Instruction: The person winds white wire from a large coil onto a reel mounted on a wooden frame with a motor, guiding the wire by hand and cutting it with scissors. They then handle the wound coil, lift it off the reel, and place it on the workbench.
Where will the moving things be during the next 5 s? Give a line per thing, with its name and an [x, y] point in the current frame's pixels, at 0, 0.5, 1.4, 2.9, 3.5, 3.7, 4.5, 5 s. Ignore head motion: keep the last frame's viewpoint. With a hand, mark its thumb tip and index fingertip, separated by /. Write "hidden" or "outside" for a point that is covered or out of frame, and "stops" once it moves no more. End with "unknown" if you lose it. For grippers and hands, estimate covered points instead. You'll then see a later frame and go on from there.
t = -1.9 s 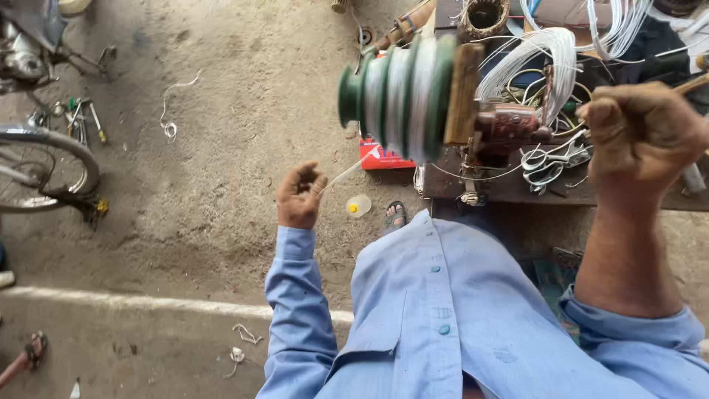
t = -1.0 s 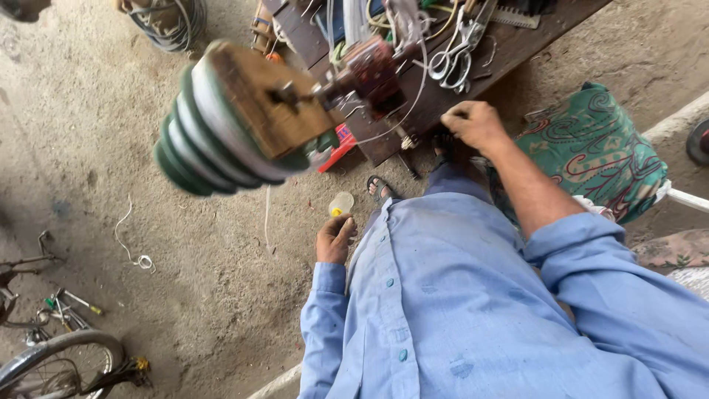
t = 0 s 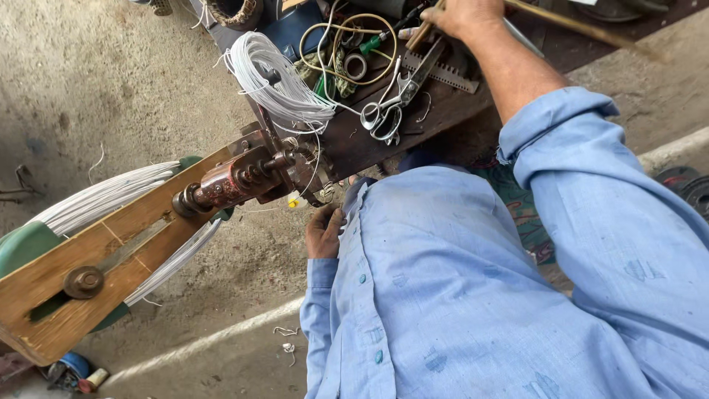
black cloth: [412, 26] [512, 2] outside stops
short white tie wire: hidden hidden hidden [311, 236] [279, 266] [262, 266] [224, 233] [217, 229]
left hand: [339, 209]/[340, 205] [344, 204]/[343, 201] [349, 207]/[347, 203] [313, 253]/[299, 244] [272, 262]/[263, 264] [247, 264]/[236, 264] [218, 245]/[209, 227] [236, 240]/[212, 223]

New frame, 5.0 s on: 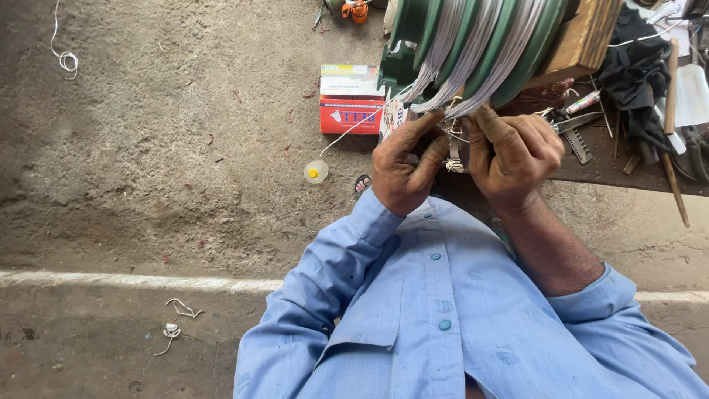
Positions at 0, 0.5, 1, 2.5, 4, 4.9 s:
short white tie wire: [454, 120] [451, 122] [456, 122] [447, 123] [415, 115] [453, 117]
left hand: [444, 142]/[439, 113] [442, 149]/[440, 114] [440, 143]/[437, 113] [416, 149]/[419, 135] [406, 116]/[403, 86] [443, 123]/[436, 113]
right hand: [467, 115]/[479, 106] [467, 116]/[477, 107] [468, 114]/[480, 117] [458, 107]/[473, 117] [426, 125]/[428, 120] [460, 134]/[467, 123]

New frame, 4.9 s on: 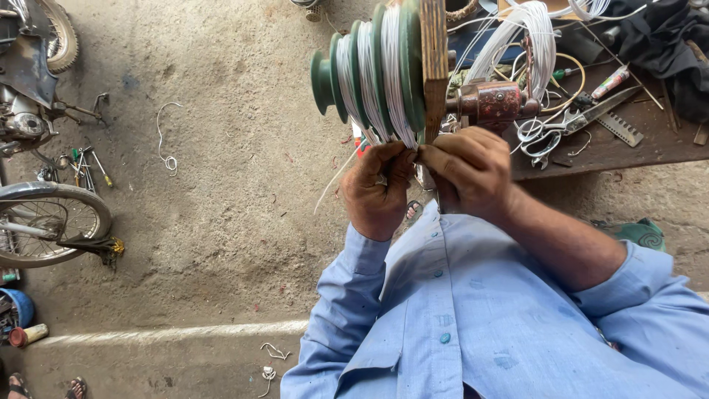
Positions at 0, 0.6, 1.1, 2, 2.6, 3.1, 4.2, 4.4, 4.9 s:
black cloth: [667, 47] [667, 47] [667, 47] [667, 47] [667, 47] outside [678, 43] stops
short white tie wire: [415, 151] [416, 151] [416, 152] [390, 163] hidden hidden hidden hidden hidden
left hand: [410, 157]/[402, 150] [411, 155]/[409, 149] [405, 157]/[405, 153] [372, 163]/[375, 157] [407, 189]/[410, 183] [451, 204]/[447, 198] [476, 211]/[472, 205] stops
right hand: [425, 163]/[425, 154] [430, 161]/[424, 150] [434, 148]/[431, 138] [404, 172]/[405, 175] [624, 88]/[660, 73] [631, 30]/[649, 18] [583, 49]/[586, 53] [576, 53]/[575, 63] [562, 59]/[572, 59]

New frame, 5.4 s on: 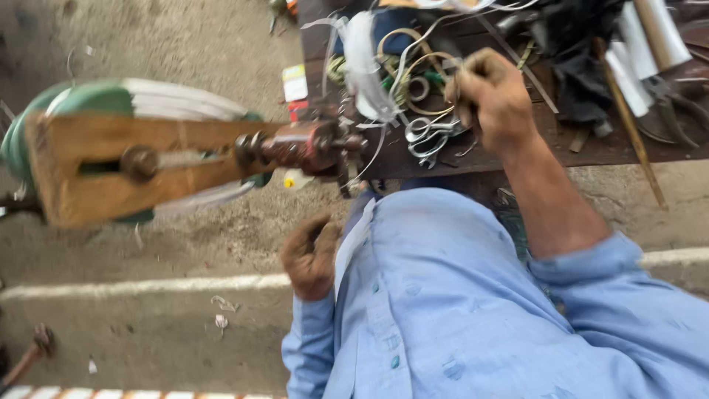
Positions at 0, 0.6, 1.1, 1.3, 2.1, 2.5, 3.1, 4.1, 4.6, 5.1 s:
green stepped reel with white wire on a wooden arm: [133, 155] [133, 155] [133, 155] [133, 155] [160, 135] [125, 158] [127, 150] [151, 116] [138, 123] [180, 112]
short white tie wire: [454, 72] [311, 227] [227, 237] [195, 227] [191, 190] [171, 195] [182, 194] [178, 202] hidden hidden
left hand: [334, 224]/[329, 211] [309, 234]/[297, 214] [214, 240]/[207, 226] [147, 233]/[159, 227] [221, 170]/[225, 122] [202, 177]/[212, 155] [215, 182]/[216, 151] [216, 166]/[230, 138] [225, 175]/[226, 156] [248, 160]/[240, 139]
right hand: [464, 76]/[465, 81] [324, 234]/[318, 223] [246, 248]/[250, 250] [217, 250]/[217, 257] [196, 200]/[203, 206] [176, 201]/[185, 205] [186, 203]/[193, 206] [200, 221]/[178, 204] [203, 219]/[193, 207] [163, 212]/[149, 199]

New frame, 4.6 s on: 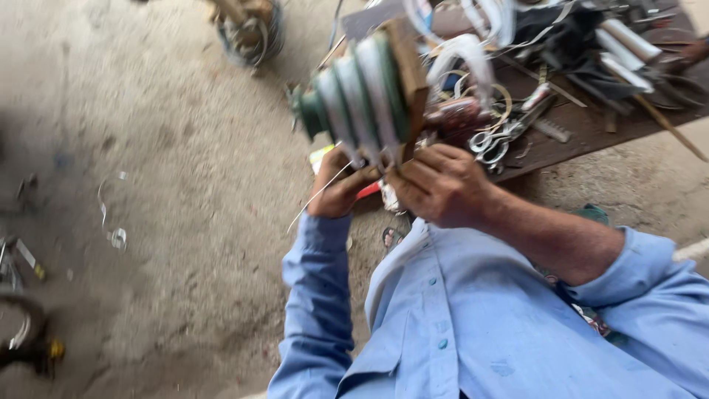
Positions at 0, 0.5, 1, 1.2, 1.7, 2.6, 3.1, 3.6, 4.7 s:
green stepped reel with white wire on a wooden arm: [363, 98] [386, 90] [383, 95] [371, 97] [345, 106] [295, 140] [381, 160] [401, 148] [367, 108]
steel wrench: hidden hidden hidden hidden hidden hidden [491, 161] hidden [558, 53]
left hand: [376, 172]/[373, 157] [389, 160]/[385, 140] [386, 157]/[380, 137] [381, 162]/[373, 143] [348, 185]/[338, 170] [301, 204]/[278, 187] [321, 190]/[294, 180] [346, 134]/[358, 144] [372, 177]/[345, 138]
right hand: [397, 186]/[393, 172] [378, 172]/[368, 162] [385, 158]/[396, 148] [365, 176]/[378, 144] [446, 219]/[452, 214] unknown

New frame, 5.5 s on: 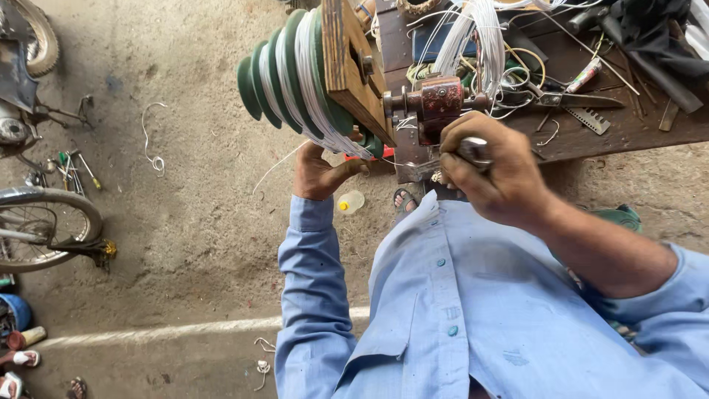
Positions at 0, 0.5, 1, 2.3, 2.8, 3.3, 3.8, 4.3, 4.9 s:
green stepped reel with white wire on a wooden arm: [312, 80] [318, 76] [332, 69] [335, 57] [332, 57] [339, 54] [337, 50] [335, 50] [333, 59]
steel wrench: [449, 158] [430, 147] [403, 113] [403, 134] [399, 122] [421, 179] [401, 123] [421, 171] [395, 135]
right hand: [443, 155]/[443, 146] [432, 147]/[445, 145] [398, 116]/[412, 113] [405, 134]/[411, 132] [395, 134]/[401, 141] [418, 200]/[424, 196] [402, 136]/[408, 135] [423, 185]/[427, 184] [395, 143]/[399, 138]

